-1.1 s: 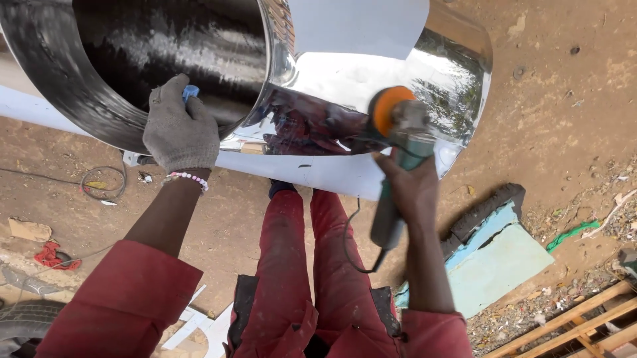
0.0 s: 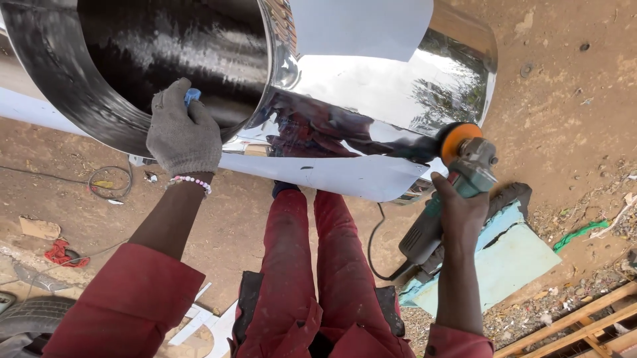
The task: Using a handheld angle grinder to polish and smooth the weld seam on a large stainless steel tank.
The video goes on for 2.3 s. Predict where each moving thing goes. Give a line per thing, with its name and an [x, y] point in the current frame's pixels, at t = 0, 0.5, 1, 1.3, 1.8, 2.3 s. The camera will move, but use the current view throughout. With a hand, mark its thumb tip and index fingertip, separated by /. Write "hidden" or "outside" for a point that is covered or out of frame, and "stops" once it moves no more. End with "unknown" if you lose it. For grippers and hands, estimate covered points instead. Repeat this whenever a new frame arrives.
green angle grinder with orange pad: [450, 194] [389, 178] [390, 182] [423, 193] [433, 212] [437, 210]
right hand: [425, 172]/[456, 181] [364, 164]/[395, 171] [368, 171]/[396, 179] [409, 173]/[429, 187] [422, 196]/[441, 197] [426, 193]/[438, 197]

